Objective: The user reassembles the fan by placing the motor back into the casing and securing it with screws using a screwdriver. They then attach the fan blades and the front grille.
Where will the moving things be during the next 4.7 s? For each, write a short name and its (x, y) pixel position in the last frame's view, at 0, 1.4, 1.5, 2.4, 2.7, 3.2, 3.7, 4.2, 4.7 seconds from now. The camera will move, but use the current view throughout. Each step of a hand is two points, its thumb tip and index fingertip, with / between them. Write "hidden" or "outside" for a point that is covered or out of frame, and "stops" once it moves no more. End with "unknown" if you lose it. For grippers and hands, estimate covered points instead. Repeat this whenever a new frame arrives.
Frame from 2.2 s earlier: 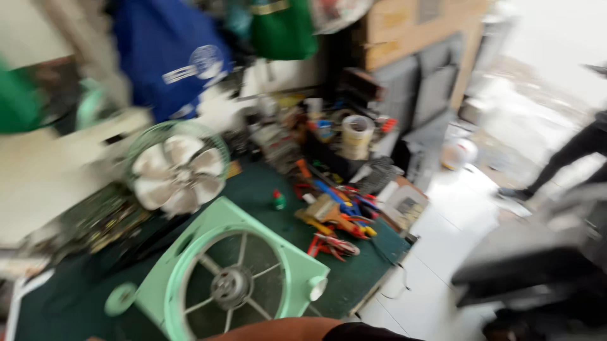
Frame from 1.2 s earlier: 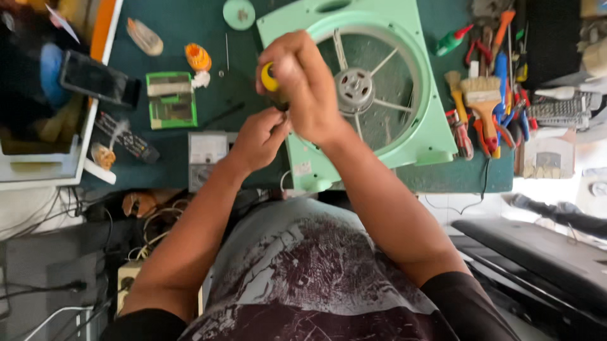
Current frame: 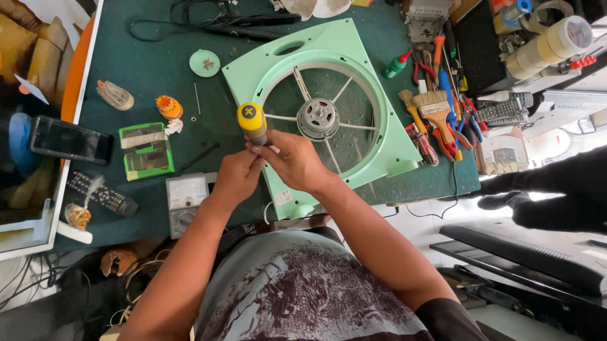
yellow and black screwdriver: (254, 129) (245, 116) (248, 118) (234, 114) (235, 111) (254, 126) (245, 121) (238, 113) (237, 113)
left hand: (265, 160)/(266, 157) (280, 181)/(265, 170) (281, 181)/(265, 170) (280, 182)/(265, 169) (281, 181)/(267, 169) (262, 155)/(265, 153) (270, 153)/(273, 158) (269, 146)/(261, 164) (266, 150)/(260, 155)
right hand: (257, 154)/(258, 147) (249, 152)/(257, 147) (250, 149)/(257, 147) (244, 153)/(251, 142) (246, 154)/(252, 140) (255, 153)/(260, 145) (254, 151)/(257, 144) (250, 151)/(254, 142) (249, 148)/(252, 138)

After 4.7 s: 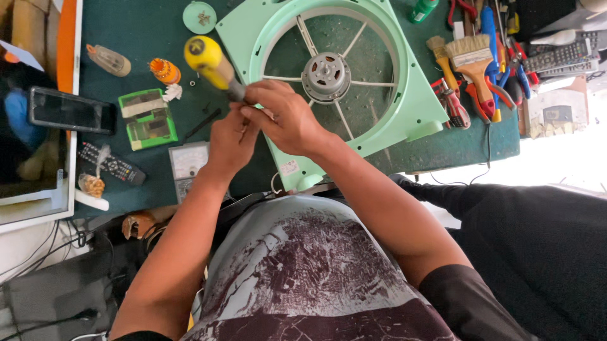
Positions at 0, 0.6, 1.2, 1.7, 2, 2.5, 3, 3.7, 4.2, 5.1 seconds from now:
yellow and black screwdriver: (223, 78) (233, 75) (220, 78) (215, 30) (218, 18) (210, 7) (217, 7) outside (513, 119) (519, 158)
left hand: (260, 119)/(255, 125) (294, 155)/(269, 141) (283, 147)/(265, 133) (262, 133)/(250, 115) (262, 134)/(251, 116) (263, 133)/(249, 117) (272, 137)/(254, 119) (255, 96)/(251, 92) (190, 21)/(174, 17) (327, 177)/(333, 149)
right hand: (239, 118)/(241, 106) (242, 112)/(245, 106) (233, 110)/(237, 102) (222, 79)/(222, 70) (220, 70)/(226, 62) (221, 62)/(224, 57) (222, 60)/(225, 48) (338, 30)/(341, 14) (457, 124)/(464, 115) (458, 157)/(471, 146)

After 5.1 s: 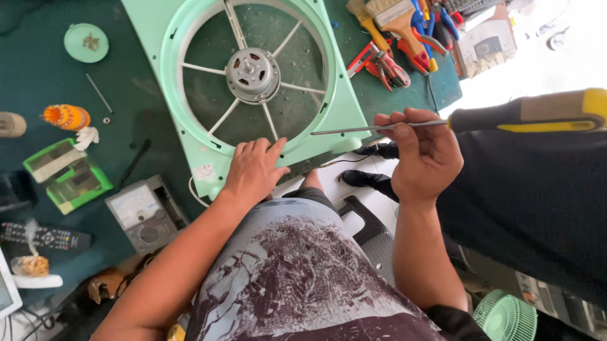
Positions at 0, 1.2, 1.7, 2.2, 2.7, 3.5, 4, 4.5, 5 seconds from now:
yellow and black screwdriver: (455, 121) (453, 150) (417, 153) (422, 140) (415, 133) (427, 142) (440, 129) (431, 134) (418, 115)
mint green fan casing with motor: (253, 76) (270, 69) (269, 68) (266, 71) (255, 74) stops
right hand: (400, 134)/(409, 120) (407, 143)/(411, 135) (379, 143)/(380, 134) (462, 206)/(514, 123) (498, 145)/(459, 133) (467, 135)/(444, 129) (507, 140)/(469, 113) (501, 115)/(436, 117) (489, 135)/(465, 97)

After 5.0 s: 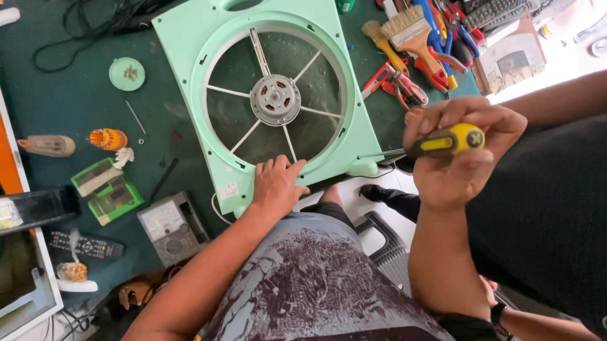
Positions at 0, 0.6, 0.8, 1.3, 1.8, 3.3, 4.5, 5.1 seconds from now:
yellow and black screwdriver: (425, 147) (428, 159) (437, 162) (435, 157) (440, 159) (401, 154) (428, 136) (444, 150)
left hand: (308, 196)/(304, 169) (308, 196)/(304, 168) (308, 197)/(304, 168) (306, 199)/(302, 171) (306, 197)/(301, 168) (380, 174)/(377, 171) (343, 184)/(341, 139) (341, 183)/(332, 148)
right hand: (494, 169)/(472, 129) (502, 165)/(462, 136) (526, 146)/(448, 143) (515, 168)/(477, 137) (516, 180)/(473, 140) (393, 175)/(395, 172) (399, 159)/(401, 151) (403, 161)/(408, 150)

